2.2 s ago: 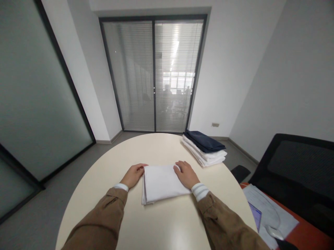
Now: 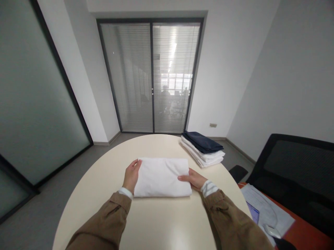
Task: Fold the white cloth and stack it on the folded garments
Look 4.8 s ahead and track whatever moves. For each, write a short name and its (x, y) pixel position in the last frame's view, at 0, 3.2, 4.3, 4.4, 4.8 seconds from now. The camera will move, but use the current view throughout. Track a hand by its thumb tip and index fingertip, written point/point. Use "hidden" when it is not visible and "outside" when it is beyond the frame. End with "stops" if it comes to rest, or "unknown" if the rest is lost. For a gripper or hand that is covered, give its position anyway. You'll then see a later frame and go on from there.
white cloth: (162, 177) (204, 138) stops
left hand: (142, 160)/(142, 160) (145, 164)/(147, 167) (157, 176)/(158, 167) (157, 176)/(158, 167) unknown
right hand: (179, 179)/(173, 171) (186, 139)/(190, 137) (167, 174)/(168, 164) unknown

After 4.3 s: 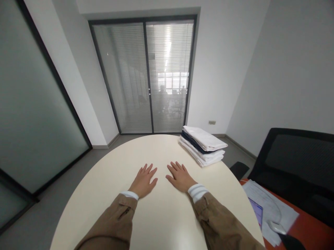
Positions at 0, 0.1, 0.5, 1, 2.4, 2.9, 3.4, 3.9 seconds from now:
white cloth: (205, 138) (205, 138) (205, 138) (205, 138) (195, 129) (153, 169) (161, 151) (210, 116)

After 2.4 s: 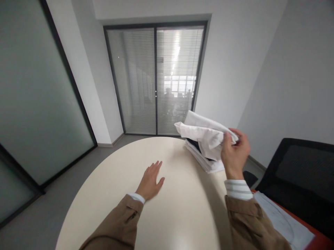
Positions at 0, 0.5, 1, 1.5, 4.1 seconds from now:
white cloth: (207, 135) (161, 172) (174, 156) (252, 132) (97, 230)
navy blue garment: (197, 146) (197, 146) (197, 146) hidden (199, 203)
left hand: (162, 178)/(162, 163) (156, 170)/(159, 164) (144, 172)/(135, 161) (137, 169)/(129, 161) (154, 186)/(169, 172)
right hand: (228, 134)/(229, 130) (172, 171)/(171, 160) (195, 131)/(189, 137) (246, 37)/(223, 58) (208, 135)/(207, 131)

